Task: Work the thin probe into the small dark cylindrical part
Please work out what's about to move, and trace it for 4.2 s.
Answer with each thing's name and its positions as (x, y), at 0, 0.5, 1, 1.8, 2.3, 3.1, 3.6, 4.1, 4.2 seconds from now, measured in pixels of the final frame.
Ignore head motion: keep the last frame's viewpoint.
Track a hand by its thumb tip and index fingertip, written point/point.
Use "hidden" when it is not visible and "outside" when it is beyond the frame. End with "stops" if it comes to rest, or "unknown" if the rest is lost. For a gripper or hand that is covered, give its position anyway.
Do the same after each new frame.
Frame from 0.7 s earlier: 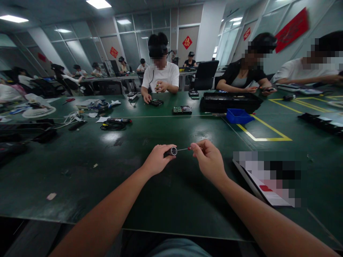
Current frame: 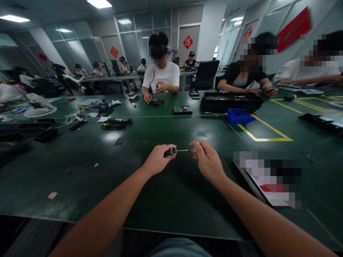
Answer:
dark cylinder with silver rim: (170, 151) (172, 152) (170, 151) (169, 150) (171, 153) (170, 151) (171, 152) (162, 143) (161, 142)
left hand: (174, 156)/(177, 147) (174, 155)/(179, 147) (174, 155)/(177, 147) (174, 155)/(176, 146) (175, 157)/(178, 149) (173, 155)/(176, 147) (174, 157)/(177, 147) (167, 143)/(166, 136) (166, 141)/(166, 137)
right hand: (195, 143)/(189, 146) (201, 138)/(196, 144) (199, 140)/(194, 143) (194, 144)/(190, 145) (195, 144)/(189, 146) (200, 140)/(195, 142) (194, 145)/(191, 145) stops

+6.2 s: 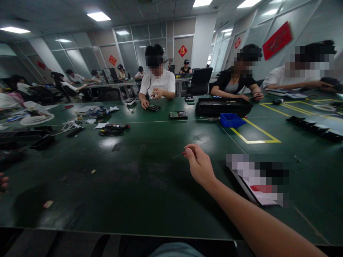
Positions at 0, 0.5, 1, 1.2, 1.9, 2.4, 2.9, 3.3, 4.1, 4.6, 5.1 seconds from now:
dark cylinder with silver rim: hidden hidden hidden (80, 144) (168, 156) stops

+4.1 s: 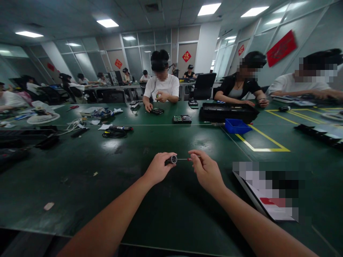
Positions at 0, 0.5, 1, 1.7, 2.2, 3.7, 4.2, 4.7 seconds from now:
right hand: (192, 155)/(188, 154) (193, 156)/(188, 155) (197, 150)/(192, 152) (198, 149)/(193, 152) (196, 149)/(194, 154) (199, 149)/(196, 153) (194, 151)/(193, 156) (193, 154)/(189, 158)

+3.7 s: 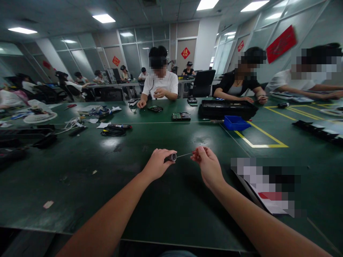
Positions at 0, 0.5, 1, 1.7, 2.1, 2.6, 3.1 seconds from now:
left hand: (174, 161)/(177, 153) (175, 162)/(177, 153) (174, 162)/(176, 153) (171, 160)/(176, 152) (173, 162)/(178, 155) (172, 161)/(175, 155) (176, 154)/(173, 154)
right hand: (198, 146)/(196, 150) (193, 148)/(192, 153) (192, 151)/(188, 155) (199, 145)/(195, 150) (195, 148)/(191, 150) (197, 148)/(193, 150) (204, 146)/(199, 146)

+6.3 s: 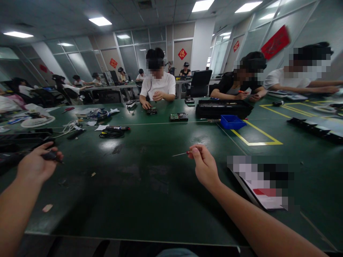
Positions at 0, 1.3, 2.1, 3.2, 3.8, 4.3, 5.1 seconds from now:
thin red-handled screwdriver probe: (186, 153) (186, 161) (182, 155) (183, 158) (184, 153) (186, 152) (184, 155)
dark cylinder with silver rim: (51, 156) (169, 161) (166, 158) stops
left hand: (59, 152)/(59, 144) (171, 165)/(175, 158) (170, 163)/(174, 154) stops
right hand: (194, 149)/(189, 150) (189, 150)/(187, 155) (185, 152)/(189, 160) (188, 151)/(183, 154) (192, 147)/(187, 150) (194, 146)/(190, 149) (187, 152)/(184, 154)

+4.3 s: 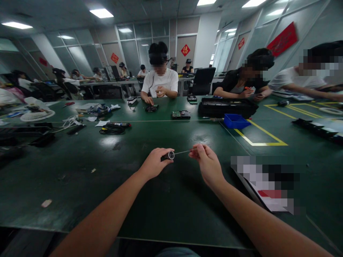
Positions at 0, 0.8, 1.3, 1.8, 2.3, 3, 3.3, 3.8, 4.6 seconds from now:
small round metal insert: hidden hidden hidden hidden (173, 158) (173, 157) (182, 174) (182, 174) (166, 155)
left hand: (172, 160)/(175, 151) (172, 161)/(175, 152) (172, 159)/(176, 149) (172, 160)/(175, 151) (172, 161)/(176, 153) (171, 162)/(175, 153) (171, 161)/(173, 152) (176, 158)/(175, 157) (170, 159)/(171, 157)
right hand: (198, 144)/(193, 147) (190, 150)/(186, 153) (197, 144)/(192, 148) (195, 145)/(191, 148) (193, 149)/(189, 150) (191, 149)/(189, 151) (195, 147)/(191, 149) stops

